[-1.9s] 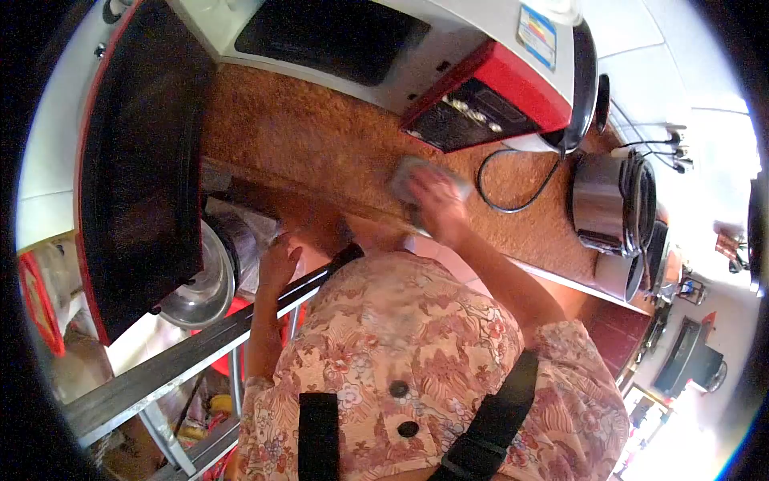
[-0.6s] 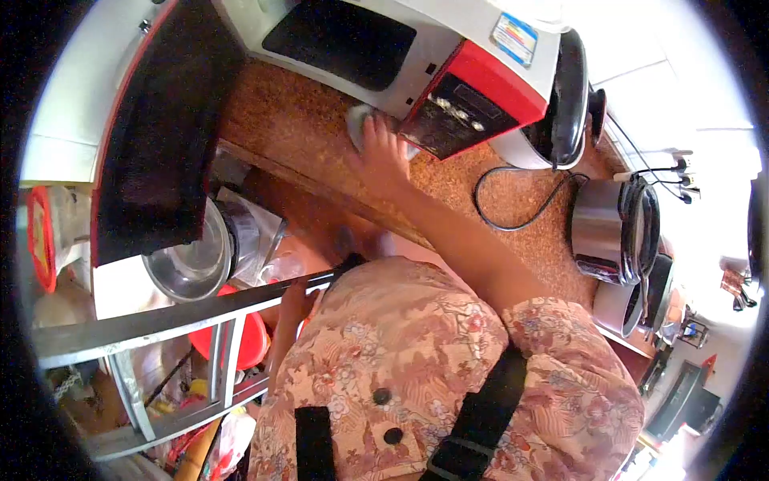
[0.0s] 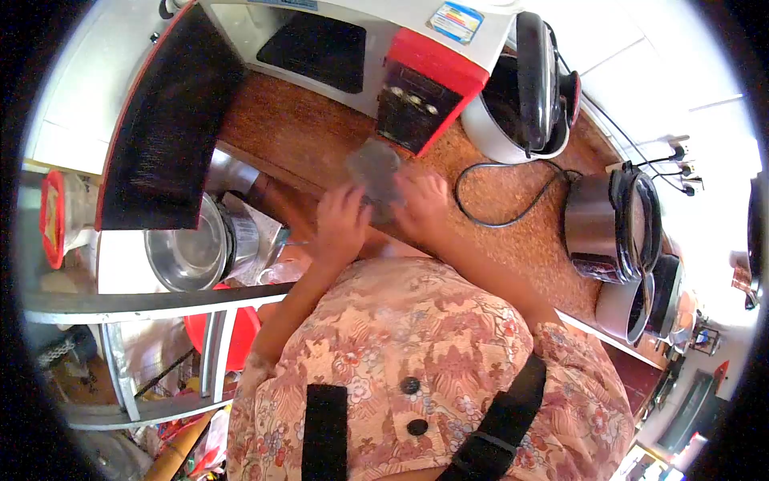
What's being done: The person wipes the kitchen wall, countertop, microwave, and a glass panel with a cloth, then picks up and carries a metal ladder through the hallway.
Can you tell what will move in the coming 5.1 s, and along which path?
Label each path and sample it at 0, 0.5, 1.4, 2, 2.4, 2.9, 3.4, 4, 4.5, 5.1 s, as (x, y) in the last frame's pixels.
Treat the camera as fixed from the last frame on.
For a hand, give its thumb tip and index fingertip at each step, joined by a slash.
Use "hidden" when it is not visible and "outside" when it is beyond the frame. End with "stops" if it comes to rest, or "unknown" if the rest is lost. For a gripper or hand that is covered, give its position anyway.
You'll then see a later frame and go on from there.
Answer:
grey cleaning cloth: (374, 176) (372, 142) (261, 87) (250, 128) (273, 152) (278, 174) (220, 138) (374, 189) (295, 112) (309, 139)
left hand: (370, 212)/(361, 188) (376, 160)/(373, 135) (271, 97)/(263, 81) (257, 142)/(247, 123) (286, 178)/(276, 159) (298, 187)/(264, 177) (230, 146)/(208, 144) (372, 217)/(373, 187) (291, 124)/(291, 104) (304, 163)/(303, 147)
right hand: (396, 206)/(400, 175) (456, 223)/(461, 204) (437, 219)/(442, 205) (432, 208)/(435, 195) (427, 214)/(429, 199) (421, 205)/(418, 195) (422, 191)/(422, 186) (430, 209)/(429, 196) (426, 207)/(428, 195) (424, 211)/(424, 205)

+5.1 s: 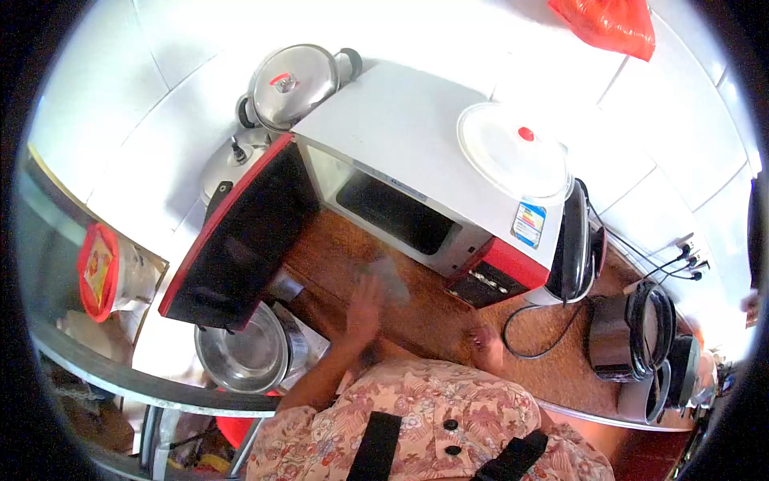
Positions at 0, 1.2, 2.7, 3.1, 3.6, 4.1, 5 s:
grey cleaning cloth: (383, 280) (391, 304) (478, 370) (475, 365) (435, 358) (396, 328) (373, 195)
red and black microwave door: (244, 237) (244, 237) (378, 213) stops
left hand: (378, 301)/(378, 286) (308, 314)/(298, 288) (470, 328)/(439, 271) (474, 317)/(443, 264) (473, 305)/(447, 249) (393, 341)/(370, 305) (390, 213)/(382, 184)
right hand: (472, 341)/(473, 337) (392, 299)/(383, 299) (487, 371)/(472, 360) (484, 359)/(472, 353) (432, 356)/(422, 354) (399, 318)/(395, 305) (543, 261)/(544, 228)

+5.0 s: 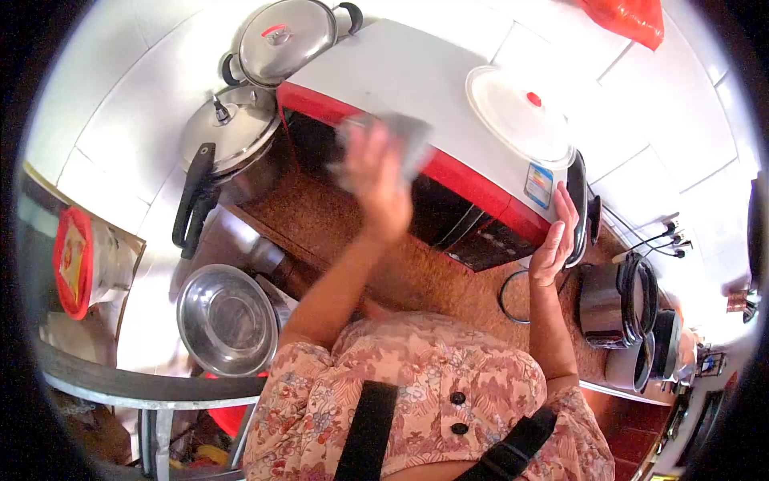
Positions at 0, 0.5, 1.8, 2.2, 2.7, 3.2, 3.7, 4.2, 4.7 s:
grey cleaning cloth: (384, 148) (367, 148) (302, 166) (394, 232) (440, 283) (477, 206) (540, 256) (460, 262) (453, 274)
left hand: (403, 168)/(396, 137) (372, 157)/(379, 143) (312, 177)/(288, 160) (400, 229)/(367, 216) (439, 295)/(443, 261) (446, 247)/(444, 228) (452, 245)/(449, 238) (438, 250)/(445, 233) (438, 246)/(439, 237)
right hand: (561, 222)/(558, 190) (557, 218)/(557, 193) (557, 218)/(554, 196) (555, 218)/(554, 199) (483, 306)/(508, 275) (473, 247)/(473, 217) (528, 283)/(534, 263) (465, 267)/(473, 249) (456, 276)/(460, 262)

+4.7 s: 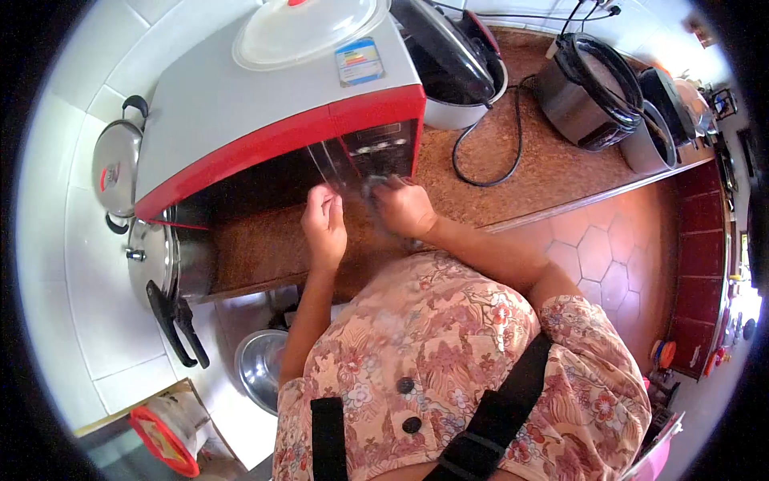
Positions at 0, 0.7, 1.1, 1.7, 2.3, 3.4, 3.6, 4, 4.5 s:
grey cleaning cloth: (379, 204) (305, 98) (407, 137) (427, 62) (358, 58) outside outside (234, 129) (222, 32)
clear plastic lid with red knob: (309, 26) (309, 26) (284, 20) (273, 20) (118, 150) (94, 179) (95, 189) (90, 189) (82, 202)
left hand: (338, 197)/(333, 188) (221, 98)/(202, 86) (198, 56)/(179, 51) (190, 34)/(209, 32) (87, 209)/(93, 199) (83, 248)/(87, 234) (86, 257)/(89, 243) (84, 263)/(87, 242) (91, 260)/(94, 254)
right hand: (384, 203)/(376, 188) (322, 109)/(314, 103) (409, 118)/(382, 93) (413, 37)/(401, 22) (355, 37)/(332, 26) outside outside (256, 124)/(228, 115) (214, 25)/(211, 18)

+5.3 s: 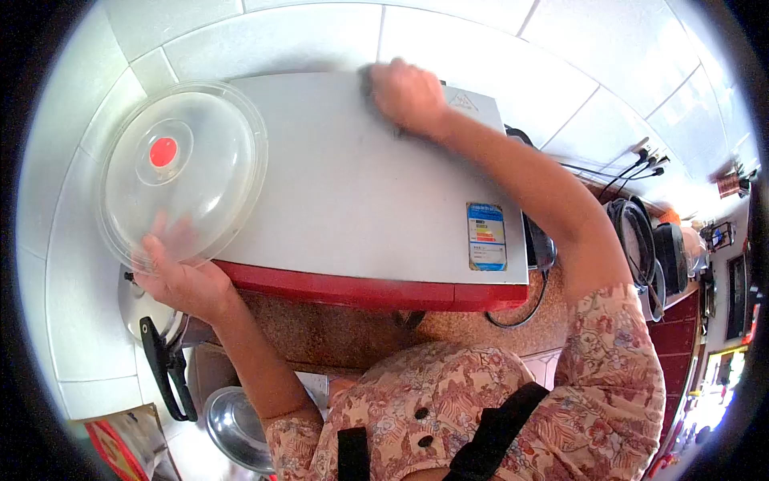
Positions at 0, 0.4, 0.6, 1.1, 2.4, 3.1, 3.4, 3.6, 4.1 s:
grey cleaning cloth: (379, 96) (356, 195) (341, 116) (377, 172) (484, 157) (378, 97) (455, 110) (460, 157) (348, 129)
left hand: (147, 234)/(142, 227) (149, 239)/(152, 228) (148, 240)/(151, 228) (151, 231)/(147, 222) (152, 224)/(158, 215) (150, 229)/(156, 219) (158, 221)/(154, 218) (152, 222)/(151, 220) (156, 214)/(155, 210)
right hand: (381, 85)/(379, 77) (373, 205)/(371, 190) (340, 102)/(337, 91) (379, 178)/(374, 164) (486, 142)/(492, 138) (374, 80)/(371, 74) (453, 93)/(452, 80) (458, 156)/(461, 146) (342, 114)/(343, 105)

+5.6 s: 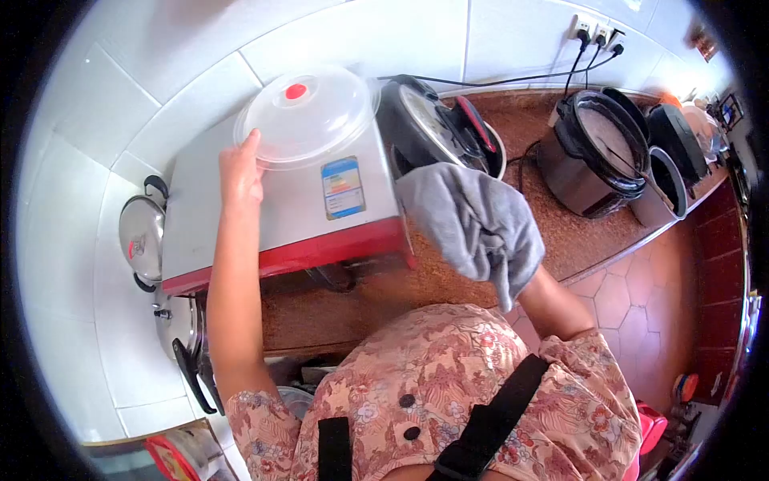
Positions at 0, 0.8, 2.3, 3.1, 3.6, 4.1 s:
grey cleaning cloth: (473, 226) (209, 273) (183, 221) (159, 274) (189, 258) (198, 181)
clear plastic lid with red knob: (305, 115) (268, 144) stops
left hand: (255, 131)/(258, 133) (162, 286)/(149, 291) (161, 290)/(157, 282) (157, 293)/(157, 288) (166, 288)/(157, 286) (165, 289)/(158, 285)
right hand: (474, 199)/(444, 193) (224, 280)/(206, 269) (175, 213)/(175, 209) (161, 270)/(157, 266) (195, 258)/(185, 254) (191, 177)/(191, 172)

